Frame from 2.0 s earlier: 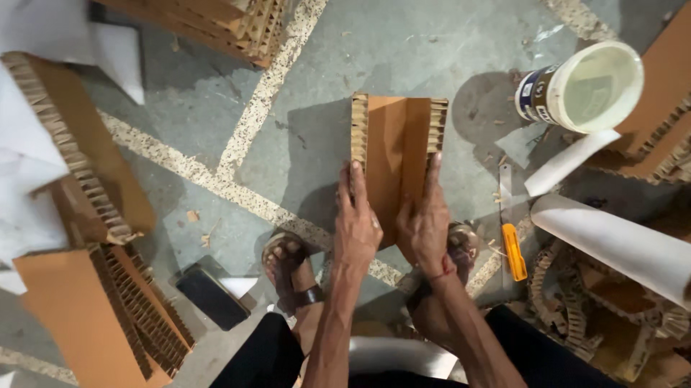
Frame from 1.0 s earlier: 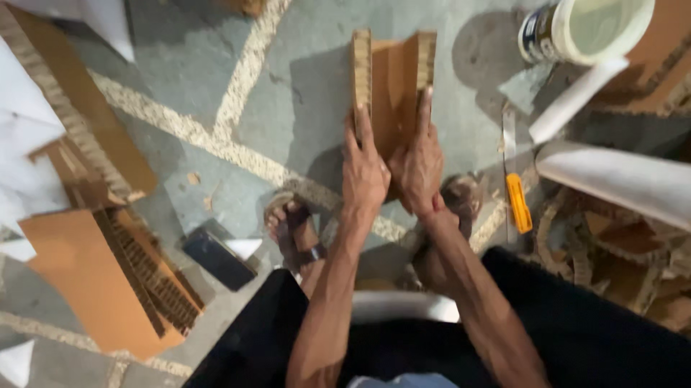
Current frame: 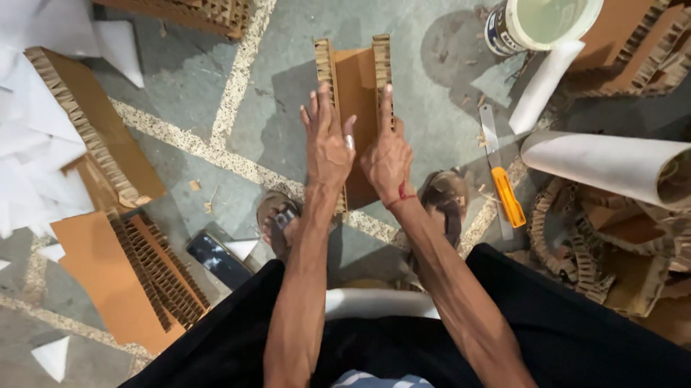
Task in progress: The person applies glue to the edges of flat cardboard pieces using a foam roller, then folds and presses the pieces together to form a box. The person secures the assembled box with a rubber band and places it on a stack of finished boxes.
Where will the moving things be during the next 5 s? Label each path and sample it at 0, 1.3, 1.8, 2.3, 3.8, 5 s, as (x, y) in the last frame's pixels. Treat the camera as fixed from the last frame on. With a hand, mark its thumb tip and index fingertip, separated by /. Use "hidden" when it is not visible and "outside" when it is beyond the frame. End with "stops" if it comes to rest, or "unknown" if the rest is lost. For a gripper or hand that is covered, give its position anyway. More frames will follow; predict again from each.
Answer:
U-shaped folded honeycomb cardboard box: (356, 121) (353, 111) (355, 115) (358, 104) (362, 97) (365, 91)
left hand: (352, 119)/(328, 95) (352, 107)/(328, 72) (356, 102)/(330, 65) (355, 118)/(324, 85) (401, 105)/(321, 65) (402, 103)/(323, 61)
right hand: (371, 136)/(395, 88) (365, 113)/(400, 73) (367, 103)/(401, 61) (373, 141)/(410, 107) unknown

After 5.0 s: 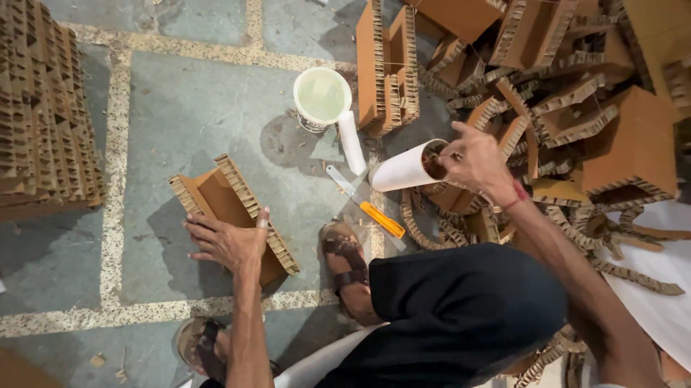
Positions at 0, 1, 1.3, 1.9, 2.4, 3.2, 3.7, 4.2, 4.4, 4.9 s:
U-shaped folded honeycomb cardboard box: (234, 219) (233, 218) (235, 221) (220, 232) (208, 199) (217, 226) (200, 242) (172, 261) (168, 263) (167, 258)
thin rubber band: hidden (441, 154) (442, 141) hidden hidden hidden hidden (231, 256) (207, 271) (199, 279)
left hand: (268, 211)/(188, 217) (267, 211)/(189, 217) (267, 210)/(191, 218) (249, 214)/(174, 222) (170, 247)/(165, 229) (177, 267)/(182, 260) (162, 286)/(154, 279) (159, 296)/(136, 279) (205, 293)/(166, 279) (199, 285)/(188, 283)
right hand: (448, 160)/(444, 152) (454, 156)/(450, 151) (448, 142)/(449, 137) (259, 193)/(262, 196) (258, 201)/(257, 198) (267, 228)/(265, 225) (256, 229)/(254, 224) (231, 250)/(226, 247) (220, 266)/(215, 255) (215, 283)/(209, 274)

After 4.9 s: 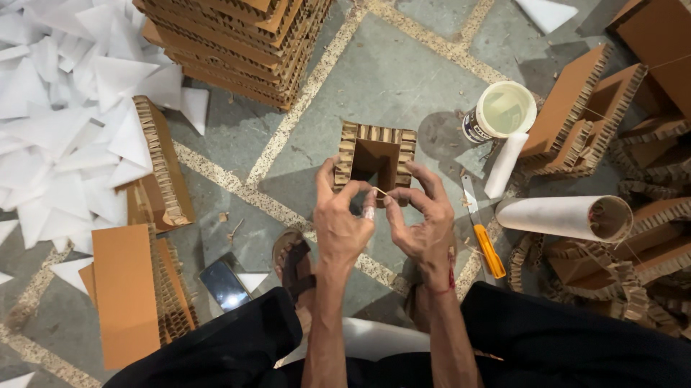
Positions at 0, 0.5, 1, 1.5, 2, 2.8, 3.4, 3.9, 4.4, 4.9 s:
U-shaped folded honeycomb cardboard box: (375, 162) (378, 167) (376, 166) (376, 166) (376, 166) (375, 176) (370, 160) (378, 169) stops
thin rubber band: (380, 192) (375, 196) (381, 191) (352, 187) (379, 159) (379, 221) hidden hidden hidden hidden
left hand: (375, 197)/(370, 190) (352, 193)/(341, 175) (342, 211)/(362, 187) (292, 208)/(276, 143) (334, 196)/(321, 114) (347, 220)/(336, 139) (329, 158)/(339, 148) (337, 142)/(338, 143) (334, 142)/(336, 149) (311, 184)/(323, 166)
right hand: (390, 202)/(391, 193) (399, 203)/(399, 201) (428, 191)/(425, 182) (418, 217)/(423, 145) (430, 201)/(434, 122) (404, 232)/(413, 135) (375, 196)/(382, 158) (381, 203)/(385, 186) (376, 202)/(381, 194) (379, 203)/(388, 188)

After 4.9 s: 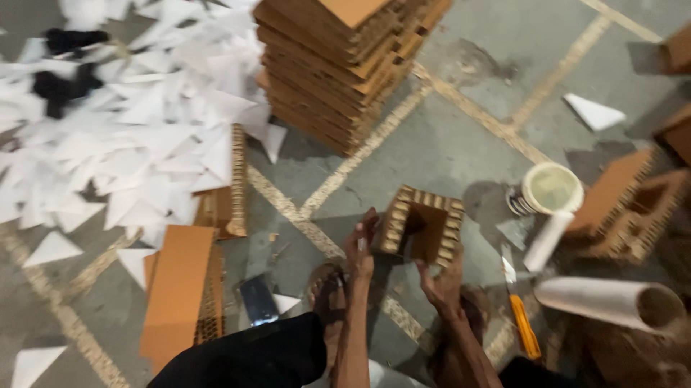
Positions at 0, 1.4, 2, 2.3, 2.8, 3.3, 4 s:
U-shaped folded honeycomb cardboard box: (421, 226) (416, 221) (414, 248) (414, 243) stops
left hand: (359, 228)/(370, 215) (369, 239)/(377, 225) (402, 248)/(387, 243) (399, 238)/(380, 216) (399, 237)/(390, 230) stops
right hand: (420, 257)/(429, 245) (408, 256)/(417, 248) (424, 254)/(434, 254) (432, 243)/(451, 229) (435, 242)/(441, 235) (432, 243)/(440, 235) (431, 246)/(432, 230)

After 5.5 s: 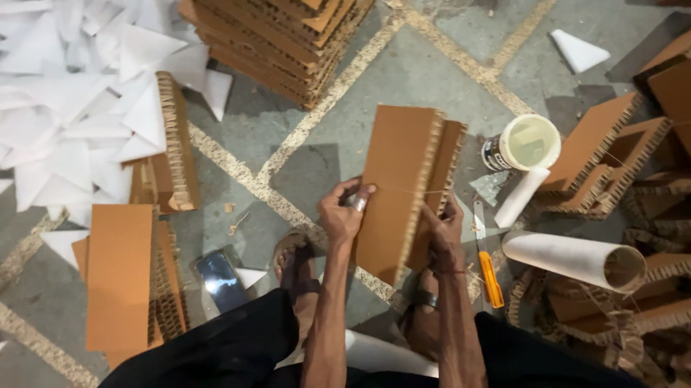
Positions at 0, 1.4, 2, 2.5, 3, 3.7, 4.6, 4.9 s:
U-shaped folded honeycomb cardboard box: (408, 192) (395, 194) (395, 183) (393, 186) stops
thin rubber band: (416, 191) (396, 187) stops
left hand: (372, 189)/(360, 179) (382, 197)/(353, 176) (381, 214)/(375, 175) (380, 210)/(374, 174) (389, 206)/(368, 169) (387, 173)/(379, 147) (387, 201)/(372, 175) (389, 199)/(373, 169)
right hand: (419, 204)/(425, 188) (394, 205)/(425, 187) (403, 208)/(419, 178) (402, 208)/(418, 176) (398, 205)/(425, 175) (395, 170)/(414, 142) (399, 200)/(421, 176) (402, 200)/(431, 177)

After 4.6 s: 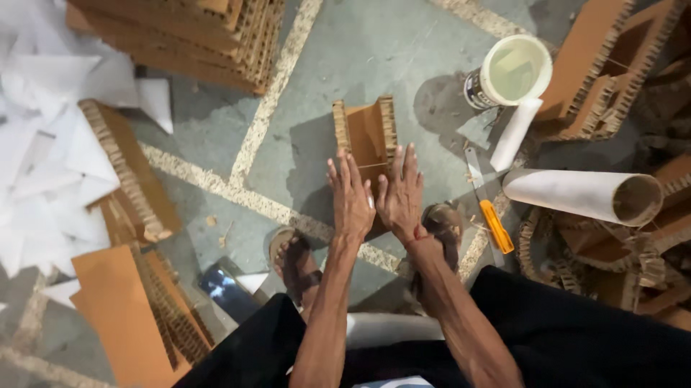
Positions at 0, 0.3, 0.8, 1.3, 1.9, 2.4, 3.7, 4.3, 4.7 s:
U-shaped folded honeycomb cardboard box: (366, 167) (369, 165) (389, 151) outside hidden hidden hidden hidden hidden
thin rubber band: (373, 165) (373, 165) (397, 135) hidden hidden hidden hidden hidden hidden
flat grooved honeycomb cardboard sheet: hidden hidden hidden hidden hidden outside (329, 112) (356, 124) (365, 121)
small white foam roller: (515, 134) (515, 134) (515, 134) (515, 134) (515, 134) (515, 134) (515, 134) (515, 134) (550, 104)
left hand: (369, 179)/(348, 154) (371, 176)/(348, 148) (311, 163)/(301, 151) (329, 167)/(322, 157) (351, 169)/(335, 155) (293, 123)/(281, 108) (265, 164)/(280, 148) (297, 155)/(295, 150) (293, 140)/(298, 144)
right hand: (382, 175)/(401, 146) (385, 175)/(411, 145) (414, 186)/(424, 178) outside outside outside (364, 180)/(377, 161) (526, 145)/(494, 132) (547, 103)/(553, 101)

